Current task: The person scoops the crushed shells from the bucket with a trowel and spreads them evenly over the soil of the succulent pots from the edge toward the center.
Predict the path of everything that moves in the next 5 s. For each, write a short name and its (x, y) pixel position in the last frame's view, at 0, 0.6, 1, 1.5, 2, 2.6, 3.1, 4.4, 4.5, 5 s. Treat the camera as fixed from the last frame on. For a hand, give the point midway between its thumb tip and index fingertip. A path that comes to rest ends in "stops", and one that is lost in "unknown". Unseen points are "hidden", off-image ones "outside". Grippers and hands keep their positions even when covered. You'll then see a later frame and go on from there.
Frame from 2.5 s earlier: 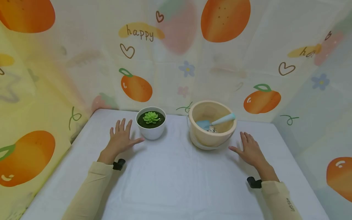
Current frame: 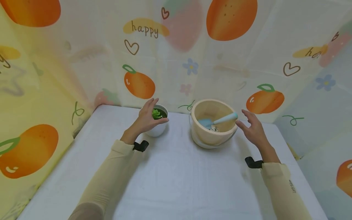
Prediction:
light blue trowel: (218, 120) (218, 120) (218, 120) (219, 120) (219, 120) (216, 117) (213, 114) (217, 116) (217, 116) (218, 119)
left hand: (160, 109) (174, 107) (183, 110) (191, 114) (193, 115) stops
right hand: (235, 115) (233, 114) (231, 114) (230, 114) (230, 115) (224, 109) (215, 105) (215, 109) stops

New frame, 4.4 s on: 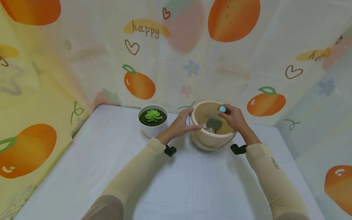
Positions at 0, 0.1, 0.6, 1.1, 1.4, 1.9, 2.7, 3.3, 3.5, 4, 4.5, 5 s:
right hand: (215, 111) (216, 110) (218, 111) (216, 109) (219, 110) (217, 110) (216, 111) (220, 106) (223, 105) (228, 103) (232, 103) (239, 103)

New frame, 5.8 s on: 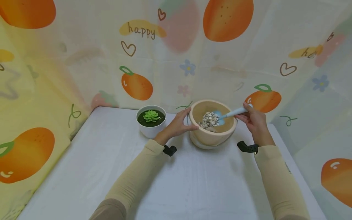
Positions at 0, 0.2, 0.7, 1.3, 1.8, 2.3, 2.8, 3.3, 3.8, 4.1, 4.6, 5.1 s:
light blue trowel: (226, 115) (226, 115) (227, 113) (225, 112) (223, 110) (217, 106) (210, 103) (202, 102) (194, 102) (188, 102) (178, 103) (170, 104)
left hand: (191, 117) (191, 117) (191, 117) (191, 117) (187, 117) (181, 114) (171, 111) (158, 111) (148, 113) (145, 114) (142, 115) (142, 116)
right hand: (240, 103) (241, 103) (242, 103) (243, 101) (239, 99) (233, 95) (226, 93) (217, 92) (209, 92) (202, 92) (192, 93) (184, 93)

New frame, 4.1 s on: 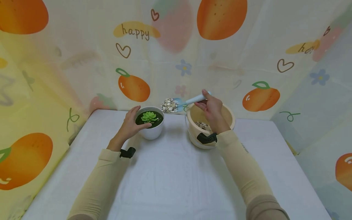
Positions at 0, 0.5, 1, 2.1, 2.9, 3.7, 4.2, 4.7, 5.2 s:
light blue trowel: (185, 102) (175, 104) (167, 105) (162, 107) (159, 108) (157, 109) stops
right hand: (199, 91) (188, 93) (180, 93) (173, 95) (169, 97) (166, 98) (167, 98) (167, 98) (165, 99)

